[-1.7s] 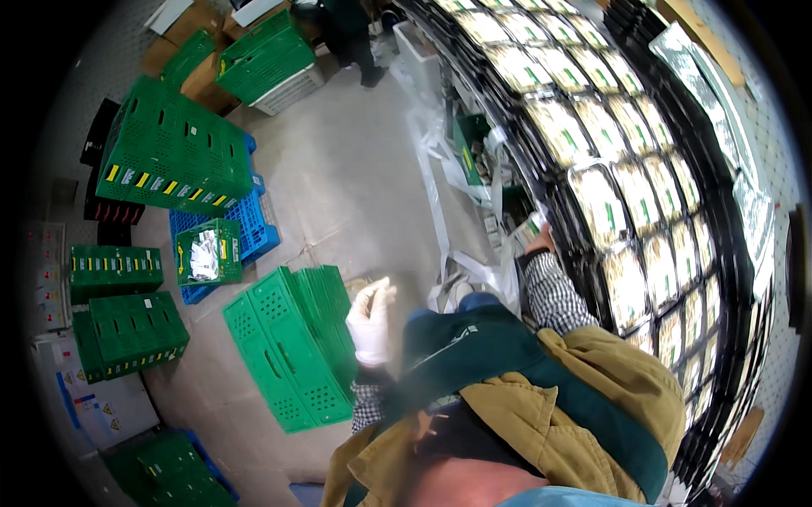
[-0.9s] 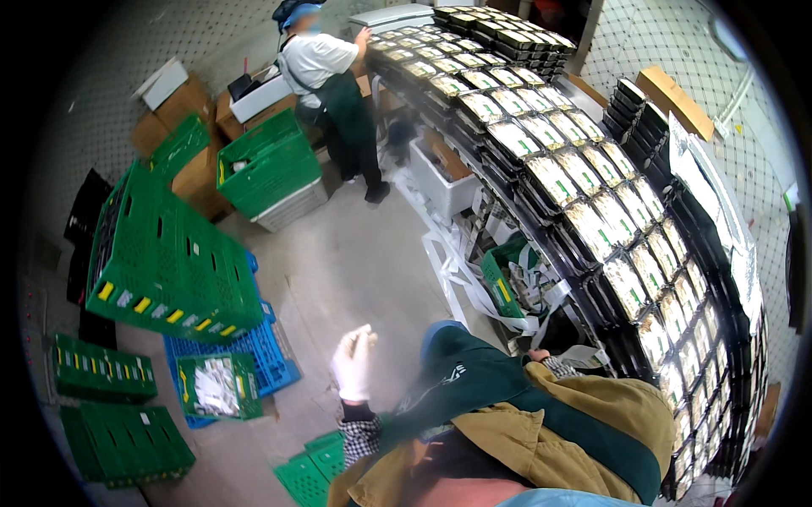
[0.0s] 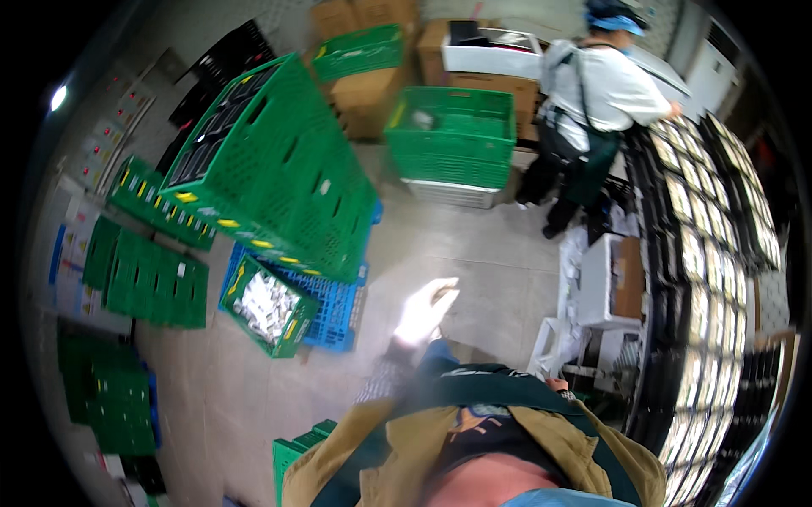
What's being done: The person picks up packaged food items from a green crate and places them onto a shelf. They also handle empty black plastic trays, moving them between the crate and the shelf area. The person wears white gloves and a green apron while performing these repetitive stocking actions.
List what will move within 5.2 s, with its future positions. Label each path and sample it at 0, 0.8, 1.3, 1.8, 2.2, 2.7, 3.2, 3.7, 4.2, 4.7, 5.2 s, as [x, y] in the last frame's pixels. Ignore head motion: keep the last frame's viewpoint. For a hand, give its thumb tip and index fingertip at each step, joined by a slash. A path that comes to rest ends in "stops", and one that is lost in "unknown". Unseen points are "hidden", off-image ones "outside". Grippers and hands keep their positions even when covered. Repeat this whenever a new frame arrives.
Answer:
left hand: [454, 299]/[454, 284] [364, 170]/[337, 145] [382, 135]/[359, 121] [394, 191]/[382, 181] [387, 195]/[388, 188] [378, 192]/[380, 194] [378, 184]/[379, 189] [383, 187]/[381, 193] [376, 182]/[374, 185] [415, 126]/[416, 122] [427, 110]/[427, 111]
right hand: [550, 376]/[547, 382] [511, 265]/[527, 270] [480, 184]/[495, 184] [495, 216]/[514, 218] [487, 214]/[507, 218] [490, 218]/[506, 224] [492, 222]/[502, 229] [486, 230]/[500, 233] [470, 219]/[486, 223] [501, 221]/[495, 232] [506, 222]/[500, 238]

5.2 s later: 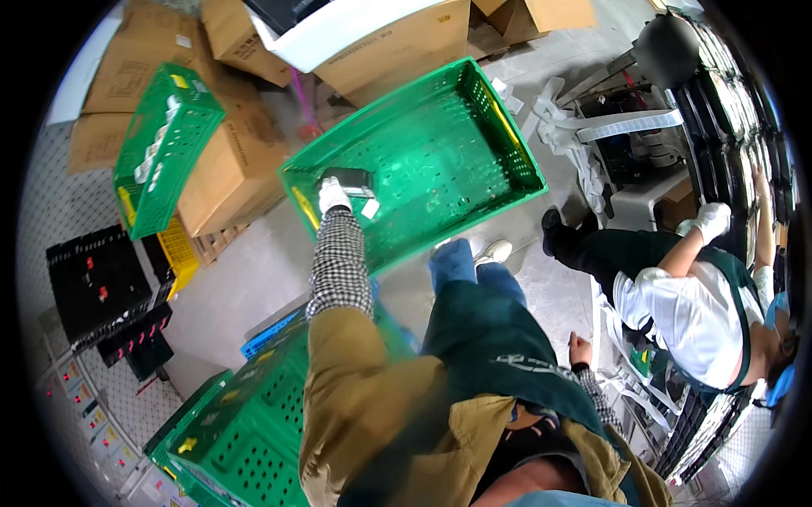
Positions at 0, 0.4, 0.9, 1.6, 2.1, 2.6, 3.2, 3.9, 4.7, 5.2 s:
wrapped black mushroom tray: [349, 183] [345, 169] [330, 164] stops
pair of wrapped mushroom trays: hidden hidden hidden [713, 47] [713, 47] [713, 47] [713, 47] hidden [558, 11] [579, 40]
left hand: [335, 183]/[333, 177] [331, 162]/[328, 157] [362, 178]/[362, 156] [542, 156]/[541, 136] [501, 216]/[486, 187] [491, 171]/[481, 158] [679, 14]/outside unknown
right hand: [571, 332]/[568, 346] [536, 329]/[536, 343] [526, 315]/[524, 327] [567, 291]/[556, 302] [580, 316]/[568, 328] [587, 296]/[578, 310] [701, 127]/[691, 142] [747, 92]/[747, 99] [734, 73]/[737, 83] unknown

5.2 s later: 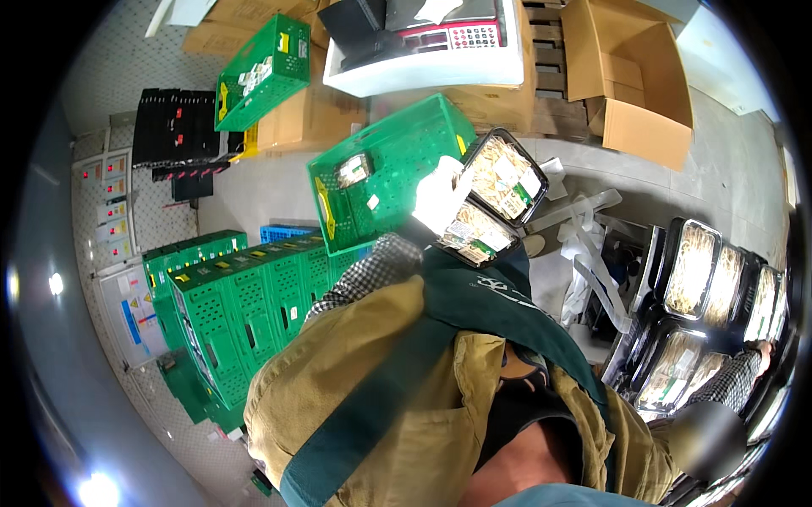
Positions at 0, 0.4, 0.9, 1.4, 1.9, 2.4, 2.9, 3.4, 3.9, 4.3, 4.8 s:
pair of wrapped mushroom trays: [492, 203] [388, 188] [378, 215] [370, 214] [362, 211] stops
pair of wrapped mushroom trays: [769, 307] [660, 242] [402, 172] [406, 169] [391, 166] stops
pair of wrapped mushroom trays: hidden hidden hidden hidden hidden [681, 376] [674, 378] [487, 208] [360, 220] [386, 216] [409, 207]
pair of wrapped mushroom trays: hidden hidden hidden hidden hidden [733, 388] [735, 375] [760, 371] [453, 175] [436, 157] [436, 157]
left hand: [468, 173]/[457, 172] [350, 178]/[347, 182] [352, 204]/[351, 209] [386, 232]/[379, 230] [403, 182]/[400, 198] [698, 344]/[707, 333] [701, 355]/[702, 348] [451, 180]/[443, 176] [322, 212]/[320, 217] [342, 207]/[345, 209] [358, 197]/[361, 200]

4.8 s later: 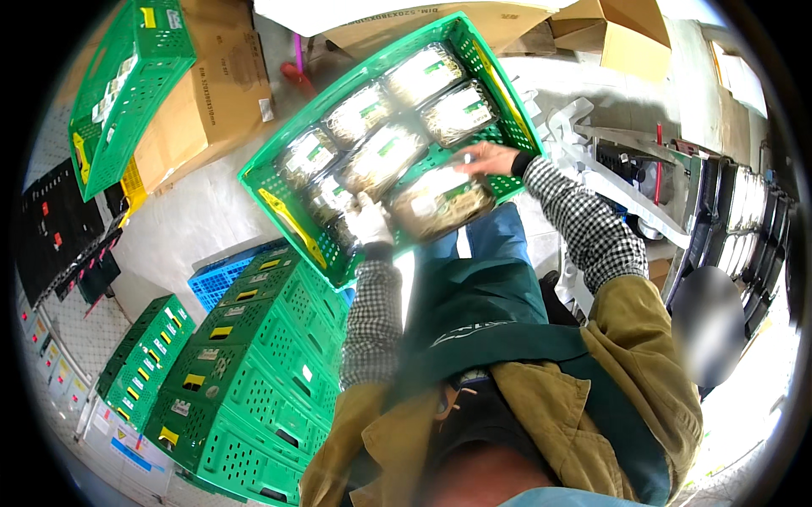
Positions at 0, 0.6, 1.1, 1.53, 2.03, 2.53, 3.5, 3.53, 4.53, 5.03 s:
pair of wrapped mushroom trays: hidden hidden [708, 307] [704, 310] [722, 296] [409, 210] [313, 205] [315, 206] [320, 212] [323, 214]
pair of wrapped mushroom trays: hidden hidden [741, 310] [727, 281] [726, 274] [723, 264] [422, 110] stops
pair of wrapped mushroom trays: hidden hidden hidden hidden hidden hidden hidden hidden [667, 349] [674, 309]
pair of wrapped mushroom trays: hidden hidden hidden hidden hidden hidden hidden hidden [690, 308] [719, 364]
left hand: [356, 196]/[361, 199] [395, 215]/[385, 213] [707, 263]/[710, 255] [717, 288]/[716, 273] [728, 263]/[724, 255] [372, 221]/[357, 225] [359, 205]/[349, 190] [371, 196]/[361, 180] [691, 345]/[692, 338] [693, 320]/[689, 314]
right hand: [457, 173]/[452, 162] [544, 206]/[543, 191] [729, 313]/[726, 309] [728, 300]/[722, 304] [725, 294]/[723, 295] [742, 289]/[741, 285] [543, 208]/[545, 194] [572, 221]/[576, 207] [695, 344]/[694, 343] [728, 378]/[728, 379]

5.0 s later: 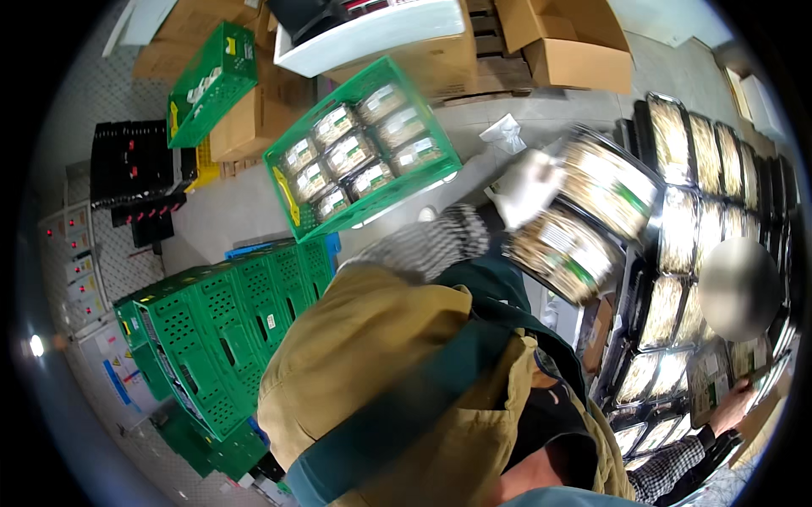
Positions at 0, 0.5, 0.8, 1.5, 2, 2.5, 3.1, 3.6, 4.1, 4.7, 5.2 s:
pair of wrapped mushroom trays: [585, 218] [295, 194] [311, 194] [353, 196] hidden hidden hidden hidden hidden hidden hidden
pair of wrapped mushroom trays: [728, 368] [414, 125] [395, 122] [395, 122] [395, 122] [395, 122] [395, 122] [395, 122] [395, 122] hidden hidden
pair of wrapped mushroom trays: hidden hidden hidden hidden hidden [634, 431] [636, 437] [588, 326] [319, 248] [330, 276] [380, 266]
pair of wrapped mushroom trays: hidden hidden hidden hidden hidden [686, 433] [677, 414] [705, 476] [491, 233] [411, 132] [419, 130]
left hand: [567, 179]/[558, 174] [269, 205]/[269, 208] [282, 207]/[285, 208] [320, 223]/[316, 218] [365, 166]/[361, 176] [642, 409]/[661, 387] [659, 418]/[664, 408] [554, 287]/[552, 279] [281, 257]/[280, 260] [303, 274]/[300, 273] [356, 248]/[355, 242]
right hand: [743, 378]/[745, 384] [407, 100]/[418, 98] [358, 149]/[361, 141] [401, 169]/[408, 162] [411, 170]/[412, 168] [661, 439]/[661, 436] [679, 430]/[678, 433] [713, 495]/[713, 499] [527, 219]/[533, 225] [423, 135]/[413, 131] [389, 222]/[392, 204]

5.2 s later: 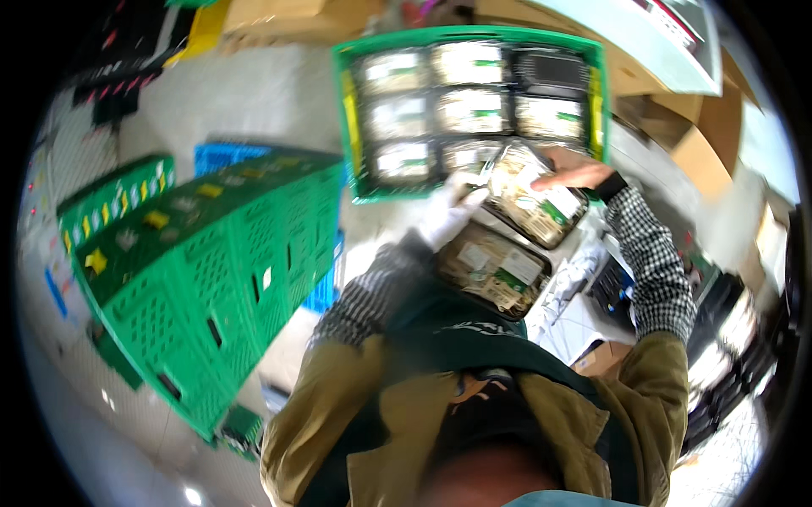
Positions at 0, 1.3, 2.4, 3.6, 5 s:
pair of wrapped mushroom trays: hidden [606, 479] [604, 485] [528, 418] [540, 417]
pair of wrapped mushroom trays: hidden [632, 487] [610, 457] [584, 406] [581, 337]
left hand: [477, 192]/[473, 182] [606, 245]/[611, 222] [620, 462]/[621, 458] [508, 415]/[504, 412] [531, 393]/[533, 390]
right hand: [535, 184]/[528, 157] [571, 378]/[581, 371] [604, 468]/[602, 467] [590, 409]/[595, 409] [552, 340]/[573, 335]

